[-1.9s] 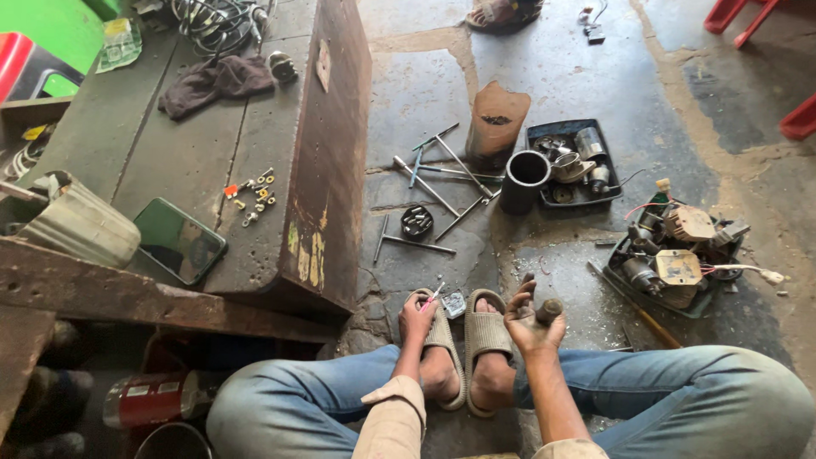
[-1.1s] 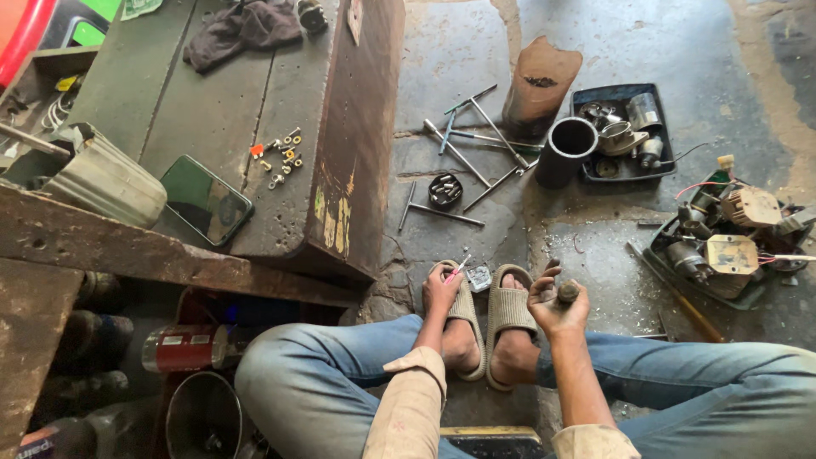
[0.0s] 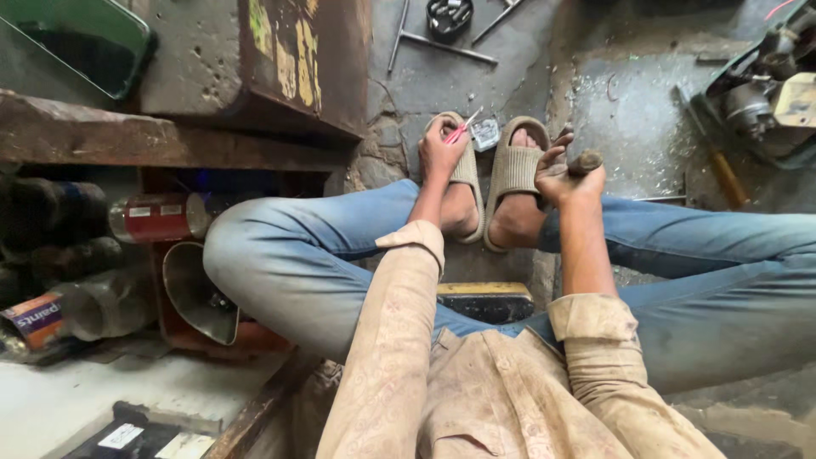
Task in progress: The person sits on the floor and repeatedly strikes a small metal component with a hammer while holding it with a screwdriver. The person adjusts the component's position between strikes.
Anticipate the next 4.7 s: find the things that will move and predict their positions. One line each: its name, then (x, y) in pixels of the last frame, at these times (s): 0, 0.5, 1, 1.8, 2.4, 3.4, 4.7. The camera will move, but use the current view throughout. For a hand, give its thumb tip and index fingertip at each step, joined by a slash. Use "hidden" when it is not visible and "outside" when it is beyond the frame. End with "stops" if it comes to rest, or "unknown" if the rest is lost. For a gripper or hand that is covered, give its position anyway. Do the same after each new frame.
hammer with wooden handle: (580, 167) (572, 168) (571, 168) (569, 166) (563, 162) (551, 158) (532, 167)
left hand: (466, 126)/(454, 119) (468, 117)/(438, 95) (456, 121)/(418, 88) (454, 127)/(430, 97) (461, 132)/(449, 109) (475, 125)/(452, 100) (480, 140)/(462, 119)
right hand: (588, 142)/(572, 122) (579, 143)/(564, 127) (576, 142)/(558, 126) (578, 141)/(554, 130) (577, 140)/(548, 132) (568, 137)/(540, 132) (549, 140)/(535, 130)

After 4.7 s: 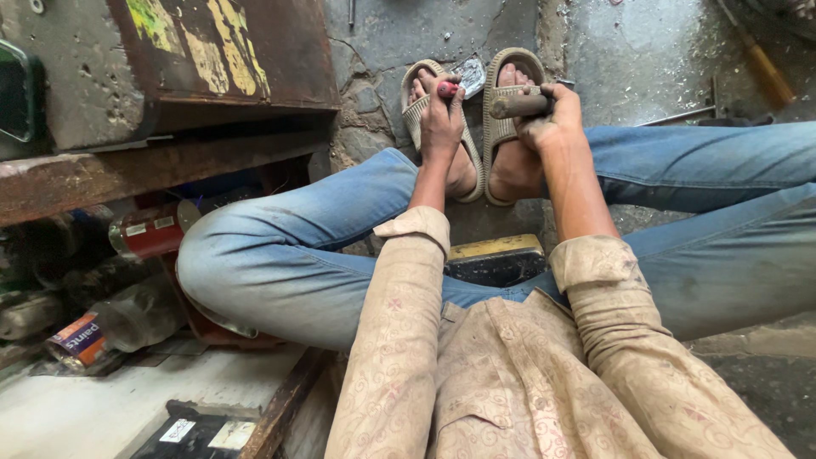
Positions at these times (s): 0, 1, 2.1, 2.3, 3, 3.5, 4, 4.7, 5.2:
hammer with wooden handle: (525, 106) (544, 119) (485, 86) (482, 94) (503, 79) (523, 80) (515, 75) (618, 80) (583, 81)
red-handled screwdriver: (447, 89) (453, 83) (458, 81) (458, 83) (446, 79) (450, 80) (467, 64) (485, 65) (477, 67)
left hand: (463, 85)/(440, 63) (467, 81)/(454, 67) (472, 78)/(454, 62) (472, 80)/(460, 60) (465, 71)/(438, 53) (467, 77)/(451, 61) (479, 71)/(466, 58) (485, 74)/(481, 55) (483, 75)/(472, 58)
right hand: (540, 70)/(523, 62) (538, 74)/(528, 77) (482, 117)/(508, 79) (473, 117)/(502, 88) (485, 95)/(510, 86) (502, 81)/(522, 87) (496, 88)/(522, 84) (564, 96)/(597, 69) (545, 107)/(570, 89)

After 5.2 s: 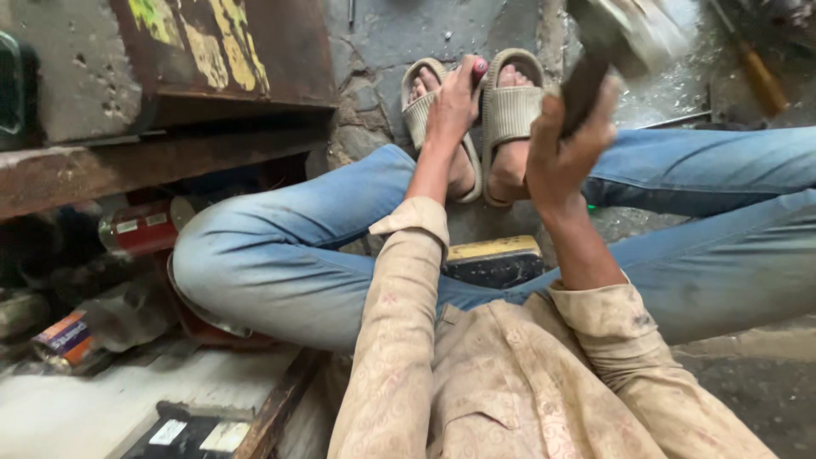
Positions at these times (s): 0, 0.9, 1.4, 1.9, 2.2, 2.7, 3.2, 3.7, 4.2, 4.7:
hammer with wooden handle: (588, 83) (537, 91) (559, 75) (515, 95) (549, 80) (508, 77) (543, 71) (545, 72) (546, 68) (547, 84)
red-handled screwdriver: (479, 68) (471, 72) (472, 73) (472, 70) hidden hidden hidden hidden hidden (458, 105)
small silver metal component: (476, 78) (476, 78) (476, 78) hidden hidden hidden hidden (468, 90) (469, 95) (470, 100)
left hand: (485, 76)/(475, 58) (482, 75)/(471, 57) (487, 73)/(473, 57) (482, 79)/(470, 66) (517, 69)/(480, 66) (488, 63)/(482, 71) (481, 104)/(485, 102) (462, 98)/(448, 81) (460, 114)/(454, 100) (455, 115)/(456, 87)
right hand: (550, 109)/(575, 91) (505, 122)/(529, 94) (517, 116)/(534, 104) (501, 103)/(515, 100) (533, 77)/(532, 92) (499, 76)/(490, 101) (537, 54)/(517, 74) (545, 61)/(525, 89) (547, 59)/(527, 88) (565, 51)/(543, 85)

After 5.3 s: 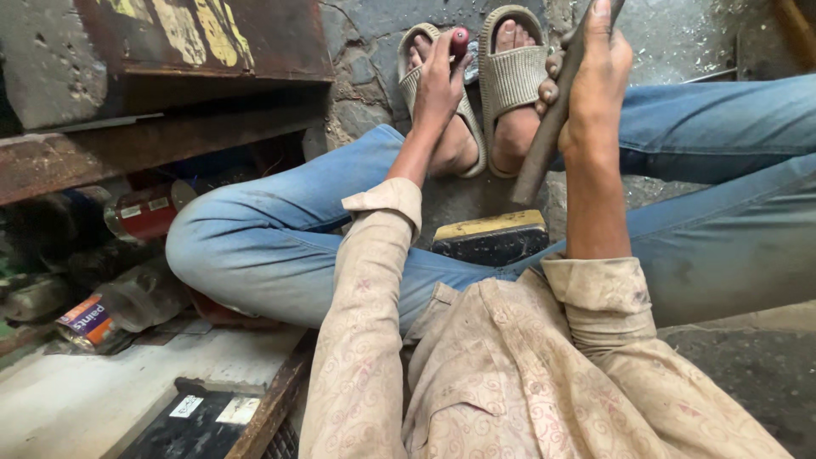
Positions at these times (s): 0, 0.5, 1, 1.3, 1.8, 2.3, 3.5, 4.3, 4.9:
hammer with wooden handle: (576, 61) (567, 66) (553, 70) (542, 68) (541, 71) (523, 68) (528, 80) (521, 76) (519, 76)
red-handled screwdriver: (459, 40) (455, 47) (471, 48) (465, 46) (474, 48) (488, 53) (456, 52) (460, 49) (458, 41)
left hand: (473, 50)/(459, 26) (475, 53)/(456, 29) (481, 57)/(471, 32) (482, 56)/(466, 26) (486, 57)/(476, 31) (488, 61)/(484, 42) (474, 64)/(459, 41) (475, 60)/(459, 44) (474, 53)/(457, 36)
right hand: outside/(573, 35) (600, 8)/(568, 43) (560, 23)/(543, 55) (534, 35)/(532, 55) (534, 34)/(528, 55) (504, 65)/(519, 69) (516, 78)/(521, 104) (509, 75)/(513, 99) (506, 76)/(513, 100)

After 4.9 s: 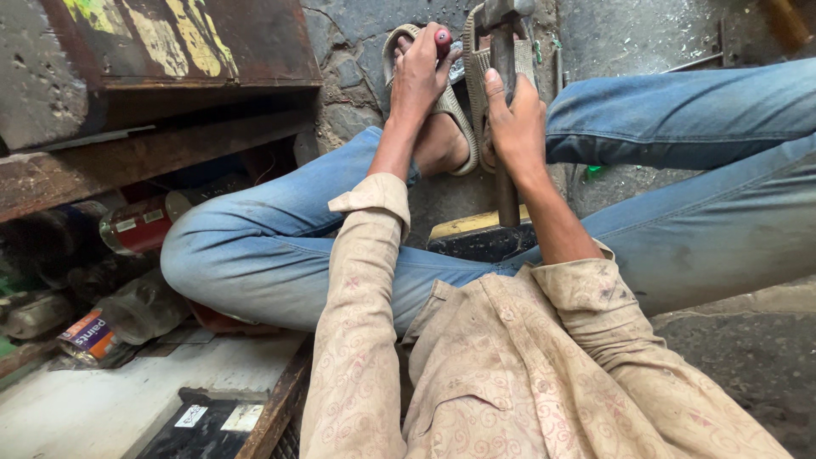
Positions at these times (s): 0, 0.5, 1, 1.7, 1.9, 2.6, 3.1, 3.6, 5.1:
hammer with wooden handle: (504, 71) (497, 70) (523, 70) (504, 64) (500, 65) (492, 78) (481, 76) (481, 79) (498, 71)
red-handled screwdriver: (442, 40) (450, 45) (454, 48) (432, 39) (440, 40) (459, 52) hidden hidden hidden
left hand: (459, 50)/(441, 35) (465, 55)/(452, 37) (466, 59)/(455, 45) (455, 42)/(442, 30) (459, 49)/(445, 33) (468, 59)/(456, 48) (468, 60)/(460, 47) (469, 57)/(459, 47) (445, 76)/(448, 70)
right hand: (490, 72)/(500, 95) (480, 79)/(504, 83) (493, 101)/(506, 89) (490, 75)/(509, 84) (487, 74)/(509, 88) (476, 93)/(506, 98) (469, 92)/(499, 101) (471, 99)/(502, 105) (488, 75)/(499, 108)

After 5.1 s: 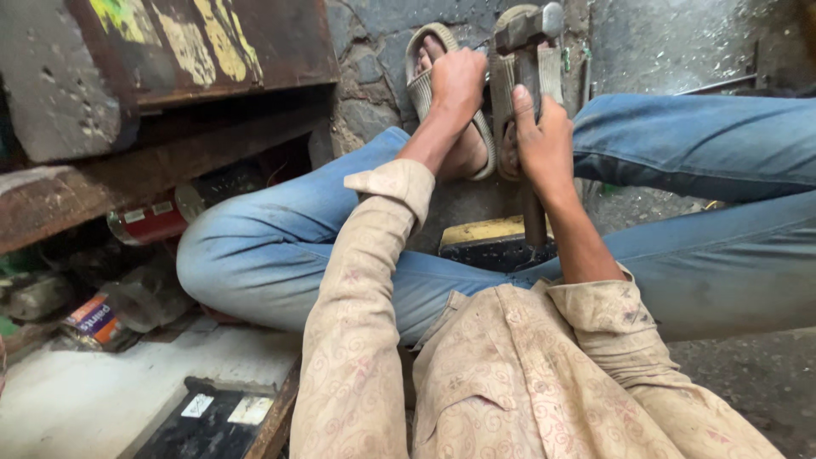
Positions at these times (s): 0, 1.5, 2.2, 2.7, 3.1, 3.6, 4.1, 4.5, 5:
hammer with wooden handle: (528, 84) (539, 76) (534, 81) (532, 82) (530, 86) (530, 84) (528, 85) (528, 80) (515, 94)
red-handled screwdriver: hidden (439, 51) (445, 58) (453, 60) (452, 60) (446, 59) (459, 63) (475, 71) (479, 67)
left hand: (467, 78)/(470, 71) (456, 48)/(438, 35) (466, 57)/(422, 30) (471, 62)/(449, 41) (471, 61)/(450, 39) (465, 59)/(433, 32) (476, 68)/(457, 46) (481, 76)/(474, 52) (483, 70)/(476, 56)
right hand: (518, 88)/(524, 121) (535, 71)/(521, 107) (528, 75)/(526, 102) (523, 79)/(524, 104) (522, 81)/(524, 107) (522, 83)/(525, 106) (520, 84)/(524, 107) (517, 90)/(531, 98) (502, 122)/(521, 119)

